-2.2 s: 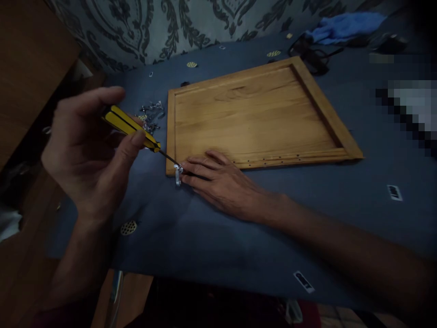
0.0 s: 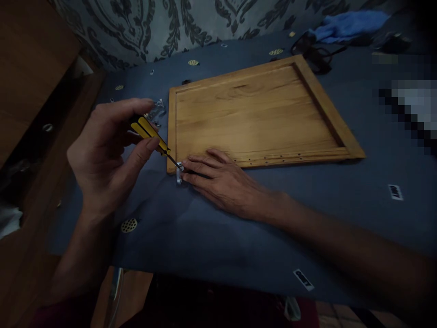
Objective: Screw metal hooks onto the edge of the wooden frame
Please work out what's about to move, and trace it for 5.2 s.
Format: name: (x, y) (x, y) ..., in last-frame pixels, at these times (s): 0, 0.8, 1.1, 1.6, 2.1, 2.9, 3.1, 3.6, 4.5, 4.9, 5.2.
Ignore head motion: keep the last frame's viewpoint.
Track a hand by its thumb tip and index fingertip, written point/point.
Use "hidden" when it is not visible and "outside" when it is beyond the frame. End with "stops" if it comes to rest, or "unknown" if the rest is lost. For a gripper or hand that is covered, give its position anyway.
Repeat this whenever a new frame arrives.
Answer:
yellow and black screwdriver: (154, 138) (147, 135) (147, 136) (147, 139) (149, 141) (147, 138) (145, 137) (141, 135) (146, 138) (143, 138) (147, 138)
left hand: (154, 135)/(155, 95) (150, 128)/(145, 94) (153, 131)/(150, 99) (153, 134)/(155, 103) (164, 142)/(162, 104) (166, 143)/(153, 97) (162, 140)/(154, 93) (149, 128)/(147, 99) (163, 147)/(139, 95) (161, 152)/(136, 92) (163, 147)/(156, 98)

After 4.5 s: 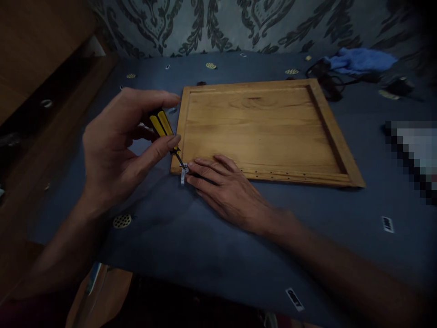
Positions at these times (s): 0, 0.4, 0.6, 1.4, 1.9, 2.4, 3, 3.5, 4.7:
yellow and black screwdriver: (167, 133) (167, 132) (168, 133) (163, 130) (167, 133) (167, 135) (164, 134) (155, 128) (164, 134)
left hand: (182, 145)/(172, 85) (182, 150)/(173, 80) (181, 145)/(189, 91) (184, 148)/(181, 99) (179, 147)/(192, 93) (181, 145)/(189, 97) (181, 150)/(195, 94) (172, 138)/(159, 83) (181, 143)/(180, 97)

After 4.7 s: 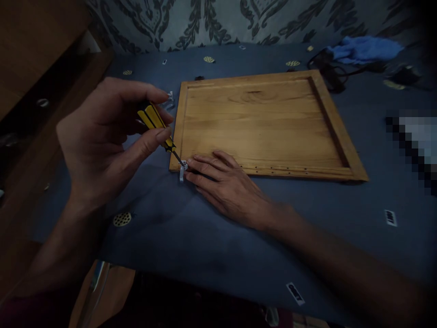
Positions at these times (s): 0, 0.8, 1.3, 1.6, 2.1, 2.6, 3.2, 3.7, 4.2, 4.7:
yellow and black screwdriver: (159, 129) (165, 130) (163, 131) (163, 130) (159, 128) (162, 129) (164, 130) (164, 128) (154, 122) (159, 126)
left hand: (177, 139)/(173, 89) (179, 143)/(188, 87) (174, 134)/(189, 88) (170, 134)/(181, 85) (170, 135)/(173, 78) (169, 136)/(183, 82) (173, 134)/(182, 85) (168, 134)/(156, 70) (165, 136)/(159, 73) (170, 134)/(170, 79)

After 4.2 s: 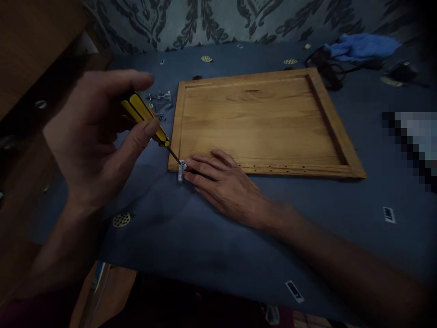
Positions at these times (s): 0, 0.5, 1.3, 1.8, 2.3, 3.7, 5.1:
yellow and black screwdriver: (149, 122) (154, 126) (155, 127) (155, 127) (156, 128) (150, 127) (154, 131)
left hand: (161, 135)/(152, 73) (166, 134)/(163, 78) (165, 133)/(170, 80) (162, 132)/(173, 80) (163, 134)/(176, 84) (160, 132)/(159, 81) (166, 137)/(168, 99)

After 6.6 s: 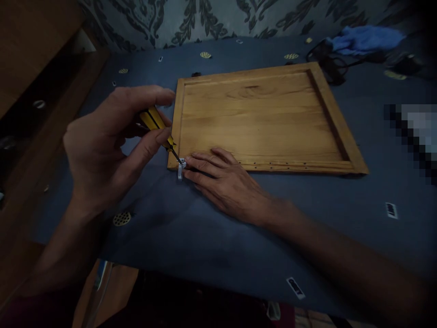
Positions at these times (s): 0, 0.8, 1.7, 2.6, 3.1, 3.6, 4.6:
yellow and black screwdriver: (160, 130) hidden (157, 127) (154, 133) (155, 135) (148, 132) (150, 136)

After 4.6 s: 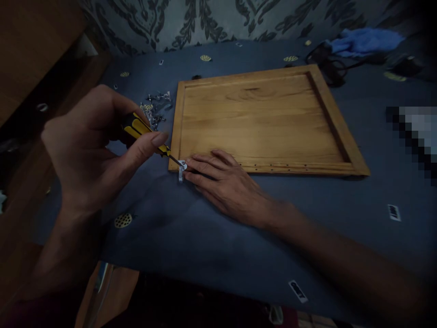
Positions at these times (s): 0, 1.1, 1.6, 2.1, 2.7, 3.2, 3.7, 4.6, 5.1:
yellow and black screwdriver: (150, 138) (150, 138) (142, 133) (148, 136) (151, 137) (155, 134) (157, 134) (142, 124) (163, 127)
left hand: (158, 134)/(150, 124) (166, 135)/(150, 127) (157, 113)/(142, 125) (167, 128)/(145, 127) (174, 132)/(158, 131) (169, 136)/(172, 115) (170, 134)/(168, 115) (153, 116)/(147, 105) (167, 121)/(157, 120)

